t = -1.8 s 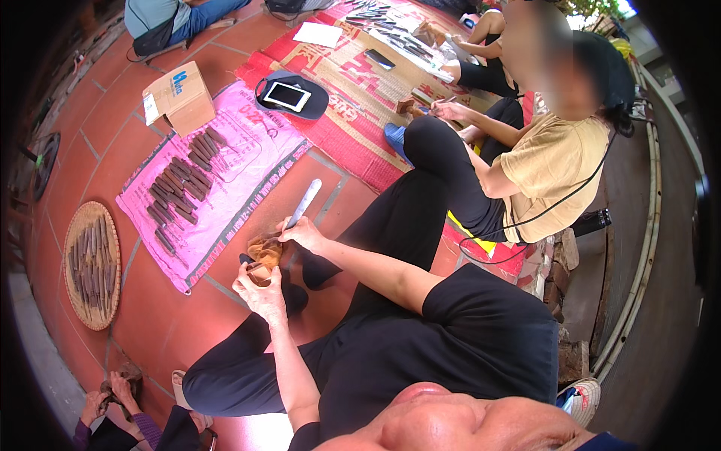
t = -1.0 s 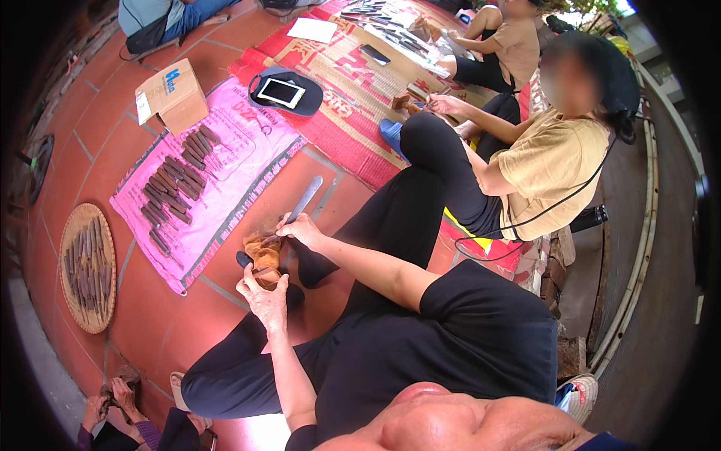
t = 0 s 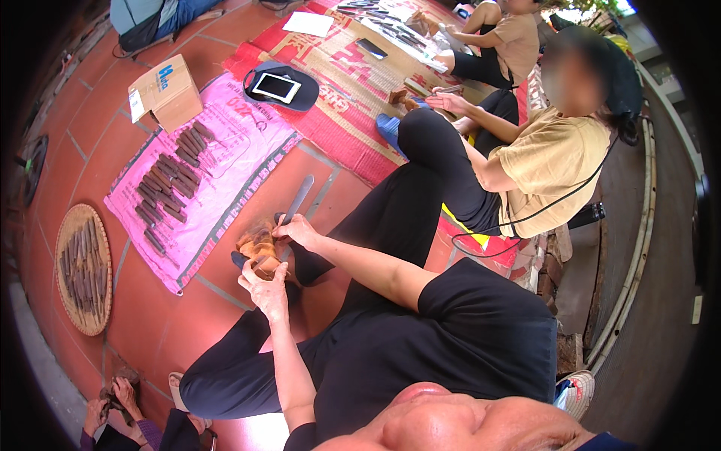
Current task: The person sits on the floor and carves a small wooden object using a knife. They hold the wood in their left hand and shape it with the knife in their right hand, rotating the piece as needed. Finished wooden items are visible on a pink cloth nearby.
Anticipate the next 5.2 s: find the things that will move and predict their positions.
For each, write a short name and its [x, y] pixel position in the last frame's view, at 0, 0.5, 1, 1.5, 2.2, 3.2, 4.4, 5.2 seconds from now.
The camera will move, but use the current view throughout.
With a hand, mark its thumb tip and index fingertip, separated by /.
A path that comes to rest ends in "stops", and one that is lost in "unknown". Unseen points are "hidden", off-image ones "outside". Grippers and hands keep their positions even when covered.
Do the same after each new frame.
left hand: [284, 266]/[249, 261] [283, 270]/[258, 264] [286, 277]/[267, 267] [287, 278]/[269, 268] [286, 277]/[269, 267] [285, 277]/[271, 266] [290, 277]/[275, 268] [297, 277]/[279, 266]
right hand: [276, 232]/[281, 233] [276, 231]/[279, 233] [276, 233]/[278, 234] [279, 234]/[278, 234] [275, 226]/[277, 223] [276, 227]/[279, 223] [276, 228]/[277, 225] [280, 220]/[282, 218]

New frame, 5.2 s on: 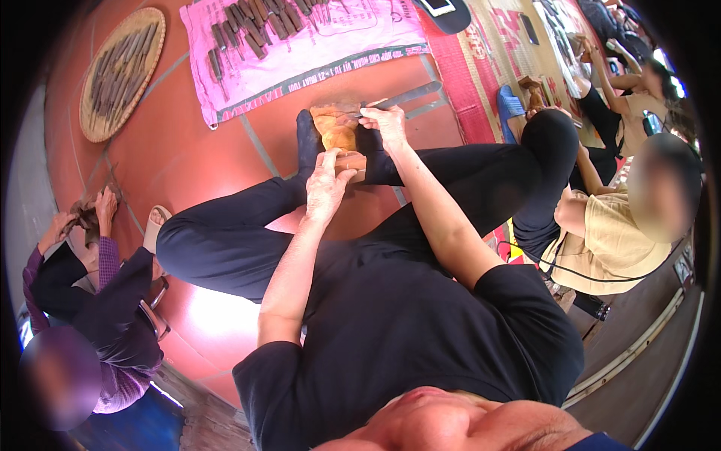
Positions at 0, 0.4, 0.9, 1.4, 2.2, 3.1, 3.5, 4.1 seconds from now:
flat metal carving knife: [394, 100] [379, 96] [380, 94] [389, 93] [383, 87] [372, 85] [370, 85] [390, 88]
right hand: [365, 109]/[368, 108] [350, 111]/[353, 105] [351, 107]/[356, 104] [361, 102]/[364, 99] [351, 102]/[355, 98] [346, 108]/[350, 103] [344, 106]/[347, 99] [364, 100]/[369, 99]

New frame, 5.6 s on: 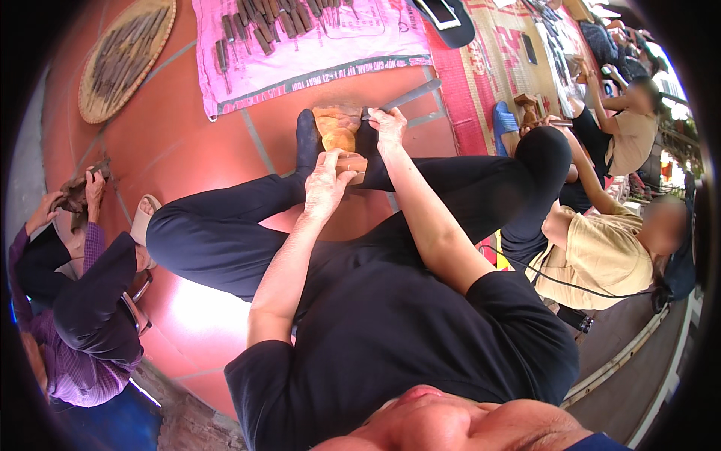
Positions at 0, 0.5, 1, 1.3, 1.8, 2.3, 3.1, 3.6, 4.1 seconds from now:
flat metal carving knife: [399, 101] [398, 104] [388, 98] [392, 110] [379, 112] [393, 113] [394, 114] [399, 113] [398, 122]
right hand: [370, 107]/[376, 109] [367, 113]/[371, 113] [360, 110]/[364, 108] [359, 112]/[363, 109] [358, 107]/[358, 110] [373, 105]/[369, 111] [362, 113]/[367, 115] stops

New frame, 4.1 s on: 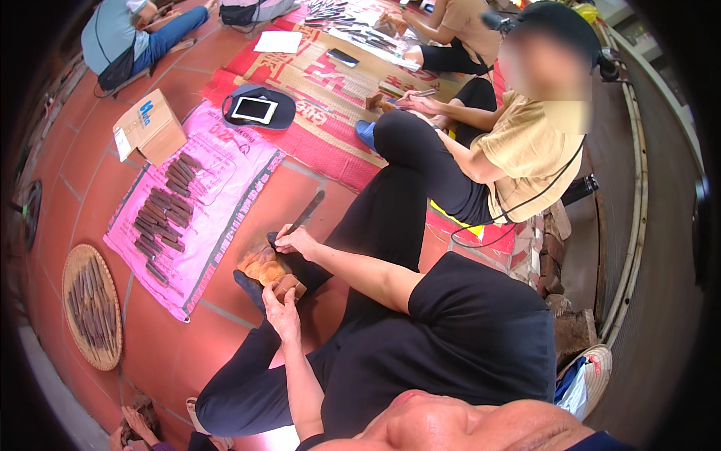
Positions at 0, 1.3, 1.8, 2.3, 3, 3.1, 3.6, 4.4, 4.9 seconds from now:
flat metal carving knife: [300, 221] [275, 235] [281, 230] [279, 229] [286, 221] [287, 219] [280, 213] [288, 217] [290, 218]

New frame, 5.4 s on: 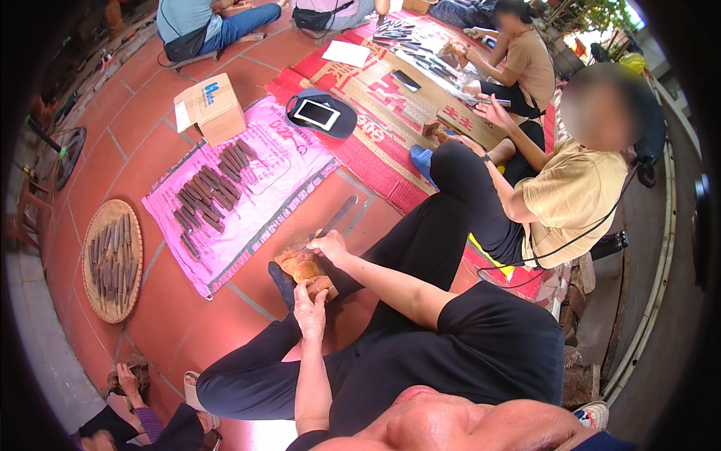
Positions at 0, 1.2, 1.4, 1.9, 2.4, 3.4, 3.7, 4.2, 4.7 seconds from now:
flat metal carving knife: [332, 222] [329, 218] [323, 218] [326, 214] [319, 215] [314, 214] [305, 217] [317, 208] [305, 215]
right hand: [310, 245]/[313, 245] [309, 240]/[311, 239] [305, 243]/[308, 240] [307, 238]/[310, 238] [302, 242]/[308, 240] [301, 245]/[304, 240] [298, 245]/[301, 241] [303, 237]/[304, 234] [299, 241]/[300, 238]

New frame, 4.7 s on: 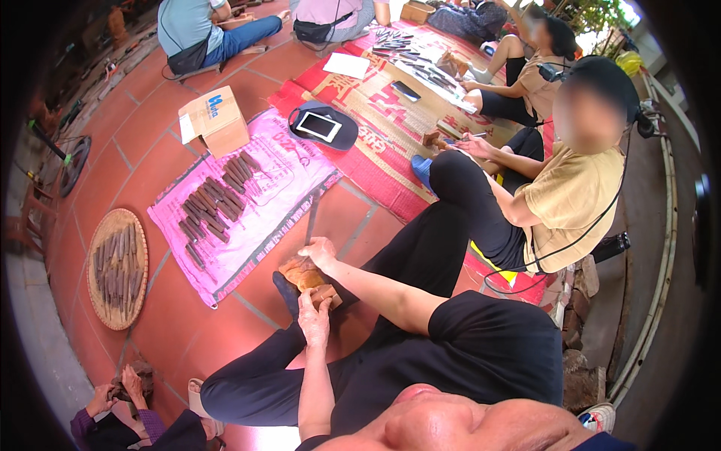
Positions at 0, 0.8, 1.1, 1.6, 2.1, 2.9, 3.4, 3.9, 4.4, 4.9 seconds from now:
flat metal carving knife: [310, 225] [310, 225] [322, 220] [313, 225] [319, 218] [313, 220] [317, 217] [313, 224] [320, 219] [325, 217]

